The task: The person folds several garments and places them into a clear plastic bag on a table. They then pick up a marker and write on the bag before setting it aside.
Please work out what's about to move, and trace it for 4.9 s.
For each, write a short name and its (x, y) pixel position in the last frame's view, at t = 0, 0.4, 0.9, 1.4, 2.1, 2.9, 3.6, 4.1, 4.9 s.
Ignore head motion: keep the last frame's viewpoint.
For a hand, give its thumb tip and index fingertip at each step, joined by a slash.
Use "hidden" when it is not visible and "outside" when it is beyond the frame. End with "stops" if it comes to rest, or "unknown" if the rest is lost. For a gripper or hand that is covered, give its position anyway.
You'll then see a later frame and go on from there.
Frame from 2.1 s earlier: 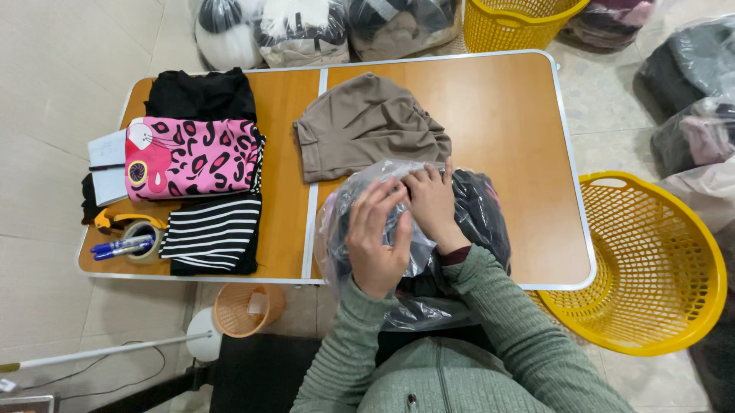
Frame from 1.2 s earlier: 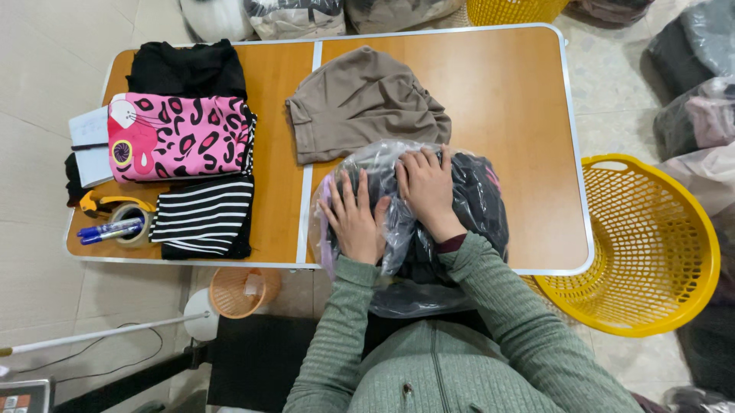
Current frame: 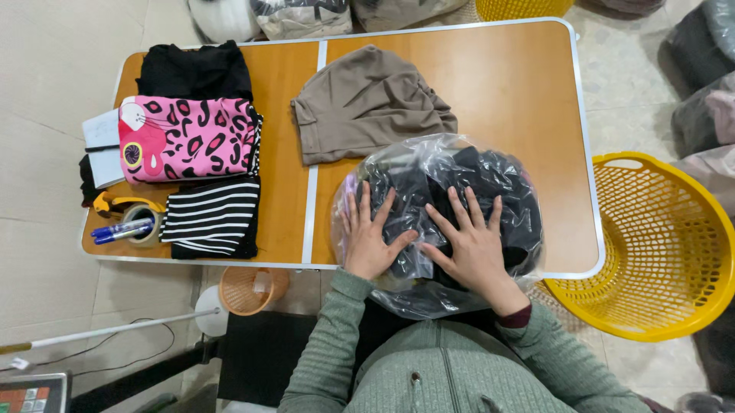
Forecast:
clear plastic bag of clothes: (436, 224) (455, 230) (438, 235) (438, 235) (438, 235) (438, 235) (438, 235) (473, 242) (487, 248)
taupe shorts: (372, 103) (372, 103) (362, 88) (367, 91) (367, 88) (452, 158) (447, 187) (433, 172) (464, 187)
left hand: (416, 235)/(392, 189) (396, 216)/(387, 187) (365, 140)/(353, 119) (369, 150)/(357, 109) (339, 129)/(348, 110) (375, 185)/(404, 155) (489, 259)/(495, 162) (444, 193)/(431, 167) (508, 233)/(514, 206)
right hand: (422, 246)/(428, 206) (436, 240)/(430, 191) (406, 102)/(419, 75) (422, 134)/(403, 102) (424, 99)/(406, 79) (529, 178)/(510, 144) (513, 232)/(504, 183) (489, 241)/(541, 190) (612, 185)/(610, 131)

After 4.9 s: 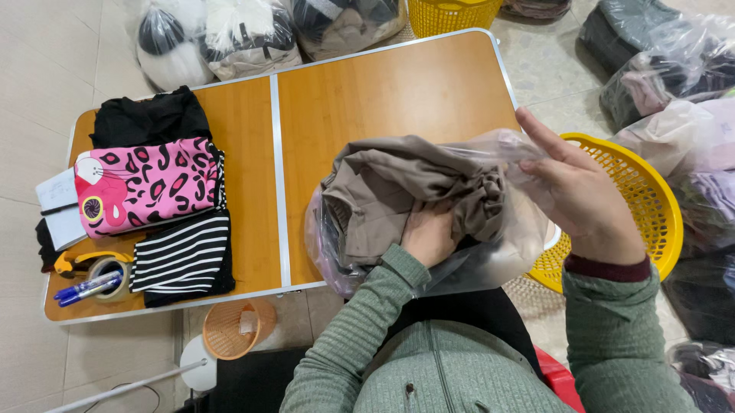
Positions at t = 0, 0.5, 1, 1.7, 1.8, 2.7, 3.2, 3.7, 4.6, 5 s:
clear plastic bag of clothes: (442, 247) (411, 251) (437, 229) (425, 234) (420, 233) (399, 226) (424, 228) (419, 223) (405, 227) (397, 232)
taupe shorts: (408, 193) (409, 181) (406, 206) (400, 198) (399, 199) (443, 201) (390, 200) (403, 205) (410, 203) (405, 208)
left hand: (461, 229)/(462, 202) (421, 173)/(414, 144) (396, 173)/(388, 159) (331, 204)/(324, 185) (322, 204)/(318, 187) (391, 221)/(391, 214) (307, 170)/(313, 166) (322, 231)/(316, 218) (318, 254)/(323, 255) (327, 259)/(334, 241)
right hand: (532, 167)/(521, 120) (468, 200)/(502, 139) (392, 151)/(410, 109) (336, 185)/(333, 154) (342, 186)/(347, 178) (460, 128)/(454, 168) (350, 189)/(353, 167) (378, 298)/(360, 230) (405, 251)/(399, 225) (367, 292)/(349, 236)

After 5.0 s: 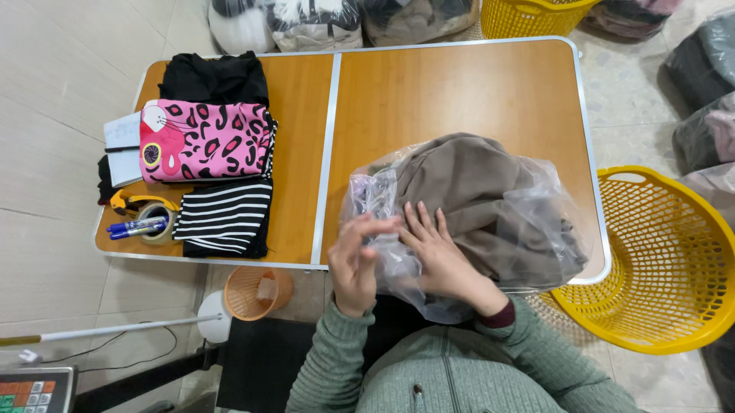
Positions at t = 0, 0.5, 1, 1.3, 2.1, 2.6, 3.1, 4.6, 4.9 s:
clear plastic bag of clothes: (462, 227) (463, 220) (479, 212) (514, 203) (457, 205) (459, 199) (450, 198) (442, 205) (439, 206)
taupe shorts: (473, 204) (492, 205) (504, 204) (524, 201) (457, 205) (456, 201) (451, 198) stops
left hand: (383, 239)/(390, 222) (369, 135)/(365, 139) (397, 94)/(390, 92) (502, 196)/(488, 139) (521, 217)/(512, 173) (523, 253)/(526, 223) (531, 240)/(540, 228) (425, 177)/(421, 164) (424, 176)/(421, 163)
right hand: (400, 279)/(394, 220) (417, 222)/(416, 174) (416, 205)/(415, 176) (489, 155)/(500, 124) (542, 172)/(573, 122) (556, 226)/(550, 227) (521, 242)/(518, 236) (425, 189)/(426, 165) (423, 187)/(426, 164)

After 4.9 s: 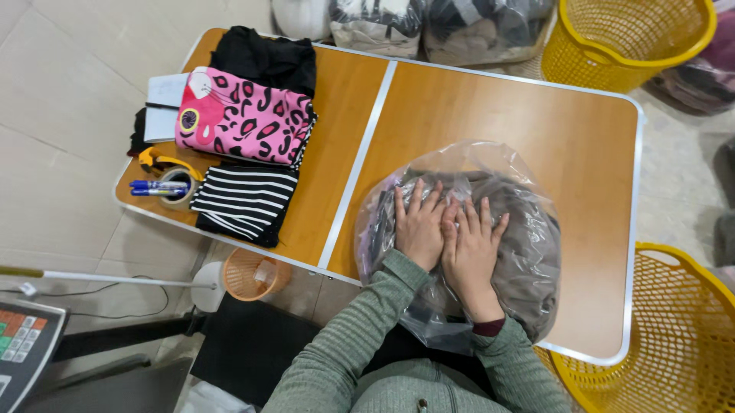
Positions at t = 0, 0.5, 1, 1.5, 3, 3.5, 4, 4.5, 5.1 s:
clear plastic bag of clothes: (459, 243) (457, 238) (457, 240) (461, 240) (478, 262) stops
plain black garment: (264, 61) (264, 61) (264, 61) (264, 61) (264, 61) (264, 61) (264, 61) (282, 49) (334, 73)
left hand: (452, 212)/(452, 196) (451, 208)/(447, 193) (450, 204)/(448, 186) (380, 168)/(384, 155) (363, 186)/(355, 169) (375, 159)/(366, 130) (351, 149)/(345, 127) (352, 139)/(341, 122) (354, 144)/(348, 125)
right hand: (449, 223)/(456, 200) (448, 219)/(456, 202) (445, 216)/(457, 198) (441, 215)/(455, 194) (403, 206)/(423, 157) (349, 131)/(359, 96) (334, 94)/(296, 47) (333, 83)/(329, 80) (388, 102)/(381, 99)

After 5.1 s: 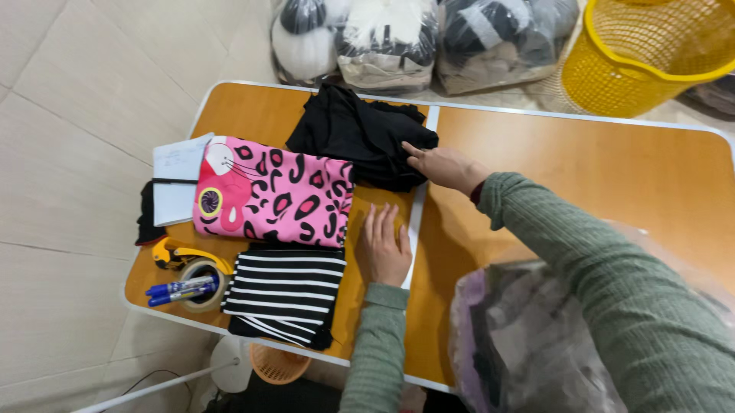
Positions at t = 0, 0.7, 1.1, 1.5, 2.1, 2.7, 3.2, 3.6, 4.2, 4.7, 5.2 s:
clear plastic bag of clothes: (557, 333) (557, 333) (557, 333) (557, 333) (557, 333) (557, 333) (557, 333) outside outside outside outside
plain black garment: (362, 138) (437, 209) (455, 227) (443, 234) (446, 231) (422, 243) (424, 215) (438, 241) outside outside outside
black ruffled top: (396, 112) (470, 180) (511, 270) stops
left hand: (402, 228)/(394, 208) (453, 214)/(442, 181) (472, 244)/(443, 213) (481, 252)/(465, 212) (486, 249)/(464, 209) (478, 238)/(450, 198) (433, 235)/(399, 214) (435, 265)/(401, 241) outside outside (634, 397)/(614, 379)
right hand: (428, 167)/(418, 163) (510, 226)/(494, 207) (498, 259)/(478, 199) (479, 253)/(486, 196) (494, 215)/(506, 179) (462, 198)/(464, 173) outside/(650, 359) outside outside outside outside

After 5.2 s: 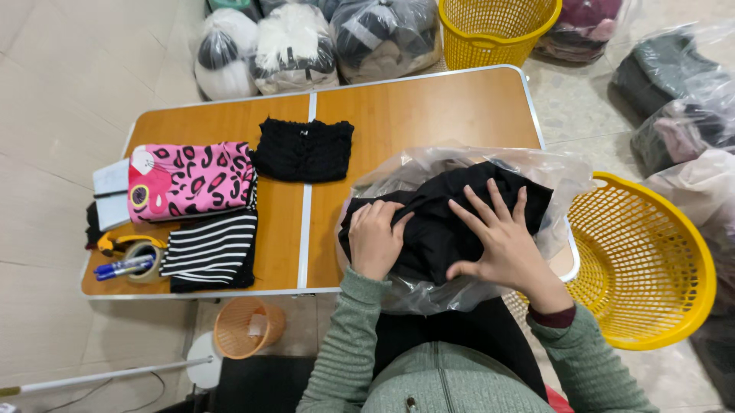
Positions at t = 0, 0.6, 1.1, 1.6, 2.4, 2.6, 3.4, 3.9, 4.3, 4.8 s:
clear plastic bag of clothes: (457, 232) (465, 228) (455, 239) (443, 235) (442, 236) (443, 234) (431, 225) (445, 223) (432, 225) (435, 225)
plain black garment: (442, 220) (452, 217) (431, 222) (425, 224) (464, 204) (461, 201) (420, 225) (439, 212) (426, 212) (423, 212)
left hand: (411, 215)/(401, 209) (442, 188)/(448, 167) (381, 199)/(362, 189) (321, 222)/(319, 212) (400, 231)/(396, 216) (421, 245)/(404, 227) (317, 264)/(308, 252) (464, 222)/(436, 181) (443, 228)/(417, 190) (438, 231)/(418, 192)
right hand: (449, 273)/(453, 202) (424, 283)/(424, 221) (439, 249)/(427, 223) (372, 262)/(368, 213) (494, 189)/(488, 172) (496, 190)/(487, 174) (375, 276)/(362, 222) (466, 201)/(482, 165) (444, 213)/(465, 175) (428, 217)/(426, 191)

